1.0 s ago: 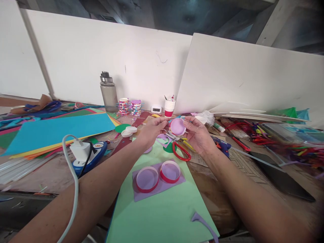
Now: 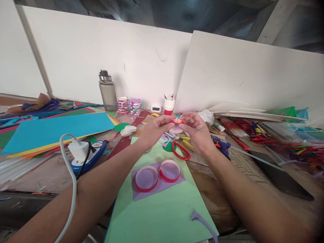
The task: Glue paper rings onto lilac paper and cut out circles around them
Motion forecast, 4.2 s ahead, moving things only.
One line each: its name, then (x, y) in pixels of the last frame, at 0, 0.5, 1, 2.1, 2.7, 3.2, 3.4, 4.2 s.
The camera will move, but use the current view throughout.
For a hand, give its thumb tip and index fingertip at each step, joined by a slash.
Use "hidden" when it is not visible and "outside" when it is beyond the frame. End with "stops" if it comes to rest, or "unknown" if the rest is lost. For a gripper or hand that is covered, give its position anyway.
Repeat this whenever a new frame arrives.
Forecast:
left hand: (178, 124)/(179, 119) (178, 125)/(177, 120) (176, 124)/(179, 120) (178, 126)/(177, 123) (176, 126)/(175, 123) (176, 126)/(175, 124) (177, 127)/(175, 125) (177, 127)/(174, 126)
right hand: (179, 126)/(184, 116) (178, 126)/(183, 114) (177, 127)/(185, 115) (176, 127)/(182, 118) (175, 127)/(180, 120) stops

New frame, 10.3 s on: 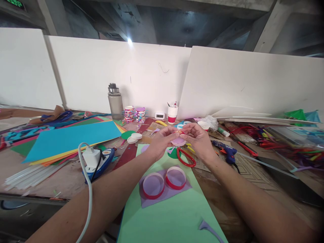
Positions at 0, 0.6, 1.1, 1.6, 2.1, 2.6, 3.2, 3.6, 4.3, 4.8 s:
small red paper ring with lilac base: (180, 134) (180, 134) (180, 134) (180, 134) (180, 134) (180, 134) (179, 132) (174, 129) (167, 126) (167, 123)
blue hot glue gun: (228, 150) (228, 150) (228, 150) (228, 150) (228, 150) (228, 150) (228, 150) (228, 150) (222, 146) (226, 148)
left hand: (181, 134)/(178, 133) (181, 134)/(178, 133) (182, 134)/(178, 133) (182, 133)/(178, 133) (182, 133)/(178, 133) (182, 134)/(178, 133) (181, 133)/(178, 131) (178, 131)/(174, 124) (166, 121)/(166, 120) (169, 122)/(168, 118)
right hand: (179, 135)/(184, 129) (179, 135)/(183, 129) (179, 135)/(183, 130) (179, 134)/(183, 130) (179, 134)/(183, 130) (179, 134)/(183, 130) (179, 134)/(184, 126) (181, 133)/(184, 124) (216, 141)/(219, 140) (225, 154)/(232, 155)

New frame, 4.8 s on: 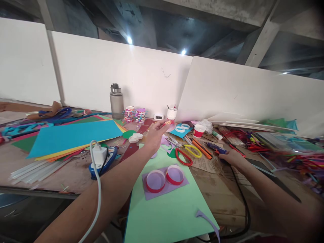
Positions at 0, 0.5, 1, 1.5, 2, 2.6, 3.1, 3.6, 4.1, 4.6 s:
blue hot glue gun: (219, 150) (227, 133) (199, 122) (193, 134) (188, 137) stops
left hand: (171, 124)/(170, 121) (165, 120)/(164, 119) (163, 120)/(161, 120) (165, 122)/(163, 122) (166, 125)/(167, 122) (168, 125)/(168, 125) (169, 126)/(170, 125) stops
right hand: (218, 155)/(224, 156) (220, 145)/(224, 142) (189, 131)/(188, 129) (184, 141)/(182, 139) (181, 142)/(179, 141) (181, 141)/(181, 137) (181, 141)/(181, 135) (180, 143)/(179, 139) (181, 142)/(179, 135) (180, 143)/(179, 139)

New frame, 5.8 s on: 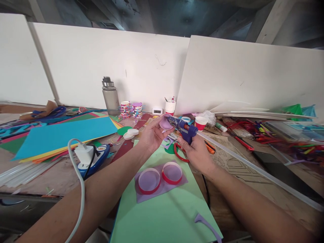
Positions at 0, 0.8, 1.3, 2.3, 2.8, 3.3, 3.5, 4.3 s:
blue hot glue gun: (186, 128) (187, 128) (185, 129) (188, 128) (183, 131) (185, 130) (180, 133) (178, 135)
left hand: (162, 117)/(165, 115) (164, 118)/(166, 116) (163, 117)/(165, 116) (164, 118)/(166, 115) (163, 117)/(165, 117) (162, 117)/(164, 116) (161, 119)/(162, 119) (159, 120)/(160, 122)

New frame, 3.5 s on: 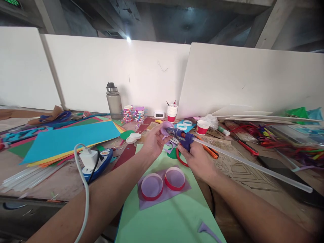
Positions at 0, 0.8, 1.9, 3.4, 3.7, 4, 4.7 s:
right hand: (179, 144)/(177, 140) (178, 146)/(176, 142) (179, 144)/(178, 138) (180, 144)/(179, 138) (181, 143)/(180, 140) (182, 142)/(181, 137) (181, 142)/(180, 134)

